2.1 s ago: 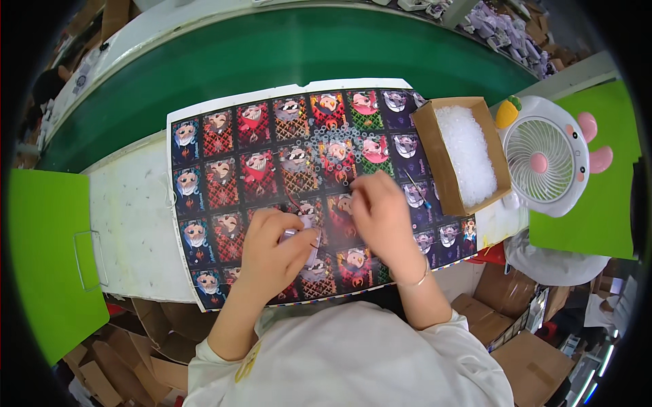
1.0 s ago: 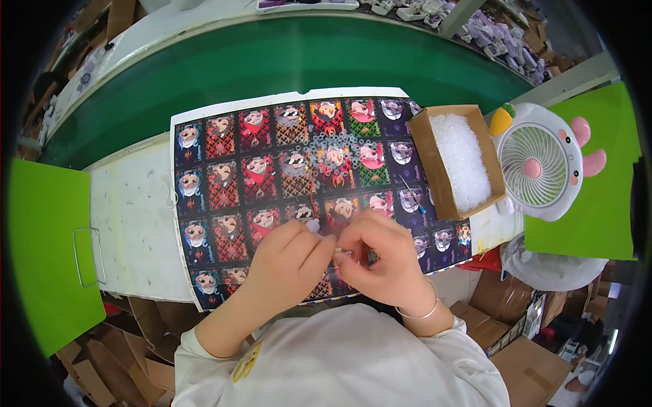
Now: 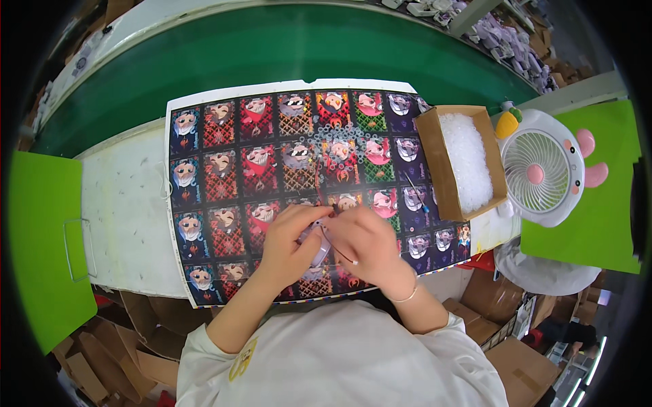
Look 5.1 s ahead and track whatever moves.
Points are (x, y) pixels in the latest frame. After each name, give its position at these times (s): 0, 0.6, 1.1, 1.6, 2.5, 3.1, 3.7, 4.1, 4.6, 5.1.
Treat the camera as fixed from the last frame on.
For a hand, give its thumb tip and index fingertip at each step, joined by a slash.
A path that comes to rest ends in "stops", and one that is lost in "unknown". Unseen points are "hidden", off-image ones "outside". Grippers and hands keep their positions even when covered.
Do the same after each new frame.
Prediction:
lilac plastic housing with wires: (318, 244) (320, 242) (321, 241) (322, 243) (308, 246) (330, 244) stops
small blue-handled screwdriver: (418, 194) (347, 236) (336, 232) (361, 211) (405, 156) stops
left hand: (312, 232)/(327, 211) (312, 231)/(326, 212) (311, 228)/(325, 205) (311, 222)/(326, 208) (313, 276)/(320, 261) (336, 268)/(355, 262) (333, 271)/(341, 263) (345, 261)/(351, 248) (347, 263)/(348, 250) (335, 246)/(342, 230)
right hand: (343, 228)/(337, 214) (349, 240)/(355, 237) (337, 246)/(340, 243) (366, 217)/(367, 215) (333, 180)/(323, 174) (328, 204)/(332, 191) (351, 212)/(355, 210) (350, 261)/(363, 255) (351, 257)/(367, 243) (383, 225)/(389, 228)

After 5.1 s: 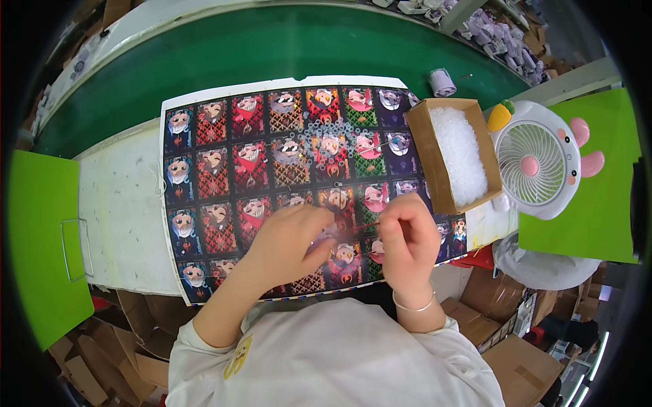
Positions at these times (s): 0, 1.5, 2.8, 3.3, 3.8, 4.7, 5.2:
lilac plastic housing with wires: (324, 237) (328, 242) (242, 194) (154, 79) stops
lilac plastic housing with wires: (442, 82) (442, 82) (442, 82) (442, 82) (437, 53) hidden hidden
small blue-handled screwdriver: (379, 141) (347, 237) (410, 179) (416, 175) stops
left hand: (326, 240)/(333, 223) (324, 232)/(333, 210) (236, 185)/(254, 163) (229, 41)/(225, 34) (383, 45)/(382, 51) (341, 267)/(348, 263) (346, 250)/(352, 236)
right hand: (373, 217)/(379, 220) (353, 242)/(352, 234) (419, 210)/(425, 181) unknown

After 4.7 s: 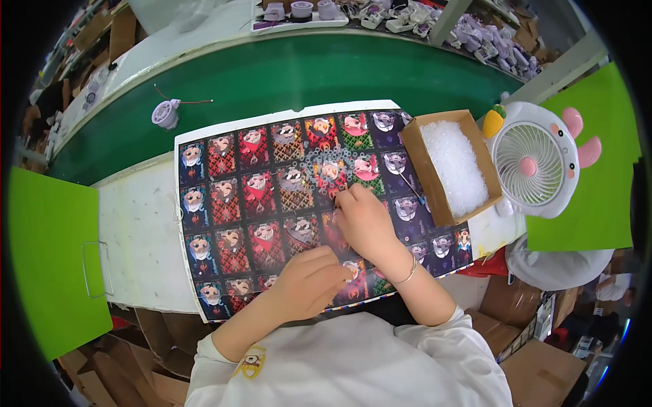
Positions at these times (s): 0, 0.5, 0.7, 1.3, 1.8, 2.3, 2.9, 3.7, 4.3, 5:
lilac plastic housing with wires: hidden hidden hidden (332, 262) (333, 264) (331, 262) (334, 262) (320, 279) (309, 275) (313, 253)
small blue-handled screwdriver: (413, 190) (413, 190) (413, 190) (413, 190) (405, 179) hidden hidden (373, 190) (373, 190) hidden
left hand: (343, 282)/(349, 278) (346, 267)/(349, 253) (343, 268)/(346, 252) (329, 255)/(333, 236) (326, 253)/(342, 236) (327, 253)/(337, 233) (327, 248)/(336, 231) (301, 296)/(313, 275) (327, 293)/(332, 274) (344, 280)/(345, 235)
right hand: (340, 211)/(340, 202) (355, 266)/(358, 258) (354, 266)/(358, 257) (351, 234)/(346, 233) (400, 187)/(409, 182) (342, 265)/(344, 257) (348, 253)/(344, 247) (343, 291)/(322, 278) (331, 237)/(329, 232) (348, 277)/(341, 268)

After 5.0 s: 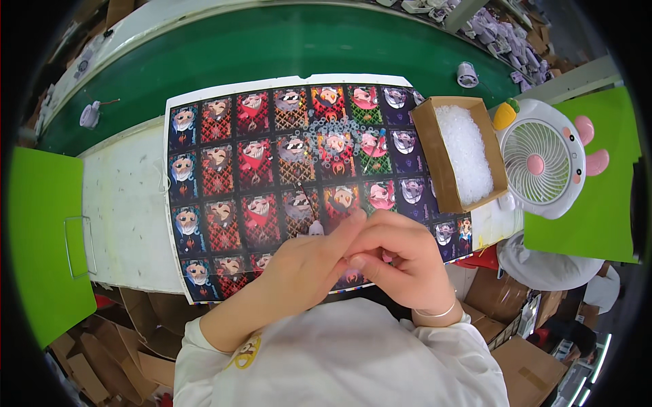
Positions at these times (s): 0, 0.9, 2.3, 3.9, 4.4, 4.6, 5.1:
lilac plastic housing with wires: (317, 232) (313, 227) (324, 247) (325, 247) (320, 251) (249, 170) (169, 78)
small blue-handled screwdriver: hidden hidden hidden (337, 235) (364, 192) (413, 178) hidden
left hand: (348, 263)/(358, 213) (337, 257)/(343, 235) (314, 236)/(327, 217) (317, 233)/(324, 216) (303, 235)/(317, 222) (229, 160)/(243, 141) (321, 44)/(329, 29)
right hand: (355, 261)/(350, 251) (347, 250)/(352, 244) (385, 181)/(382, 168) (339, 245)/(334, 234) (375, 211)/(366, 199) (405, 192)/(411, 173) (387, 192)/(387, 179)

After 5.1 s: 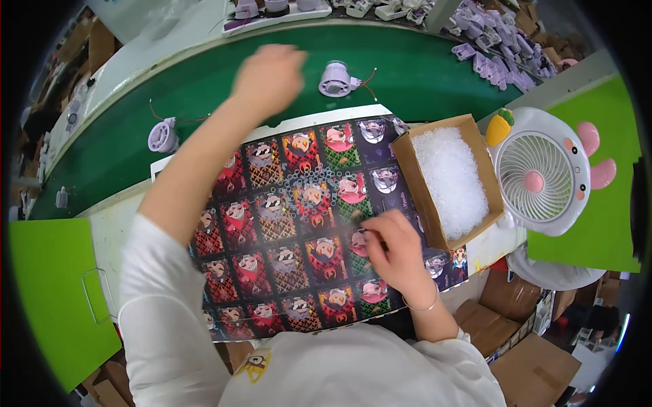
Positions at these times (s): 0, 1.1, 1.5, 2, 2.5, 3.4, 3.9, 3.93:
lilac plastic housing with wires: (335, 79) (295, 298) hidden hidden hidden (318, 293) stops
small blue-handled screwdriver: hidden (383, 240) (383, 240) (383, 240) (383, 240) (383, 240) (370, 235) (365, 246)
left hand: (288, 80)/(294, 61) (303, 309)/(301, 308) (326, 311)/(327, 302) (333, 307)/(334, 298) (335, 304)/(338, 289) (314, 281)/(321, 262) stops
right hand: (369, 236)/(367, 225) (327, 318)/(325, 315) (334, 319)/(333, 316) (342, 314)/(342, 308) (350, 305)/(348, 305) (329, 280)/(320, 275) (374, 239)/(379, 239) (370, 255)/(374, 253)

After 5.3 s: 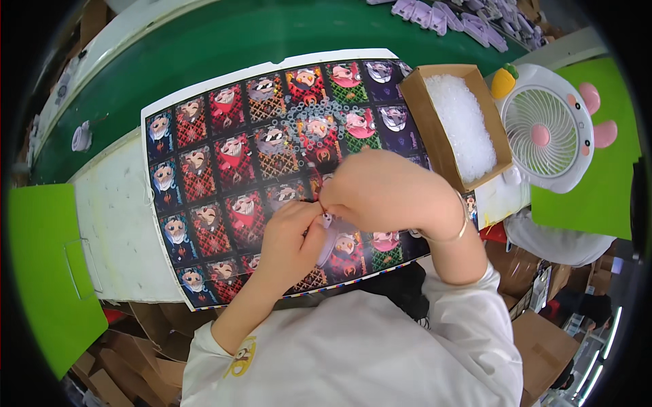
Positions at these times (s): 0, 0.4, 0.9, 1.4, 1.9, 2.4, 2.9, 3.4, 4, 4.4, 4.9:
lilac plastic housing with wires: (325, 240) (325, 246) (299, 243) (305, 229) (302, 229) (299, 230) (319, 234) (322, 239) (324, 236) (319, 239) (323, 234)
small blue-handled screwdriver: hidden (398, 170) (412, 166) stops
left hand: (317, 221)/(326, 208) (316, 226)/(331, 212) (284, 268)/(294, 255) (314, 259)/(326, 244) (337, 260)/(345, 238) (331, 265)/(338, 248) (320, 232)/(328, 207) (319, 229)/(329, 207) (323, 228)/(331, 205) (317, 230)/(332, 205) (315, 229)/(332, 203)
right hand: (344, 207)/(352, 206) (400, 190)/(395, 166) (344, 189)/(338, 169) (333, 199)/(337, 192) (348, 268)/(348, 259) (350, 265)/(350, 256) (377, 200)/(358, 210) (335, 230)/(329, 221) (341, 220)/(332, 215) (337, 230)/(327, 221) (371, 206)/(373, 202)

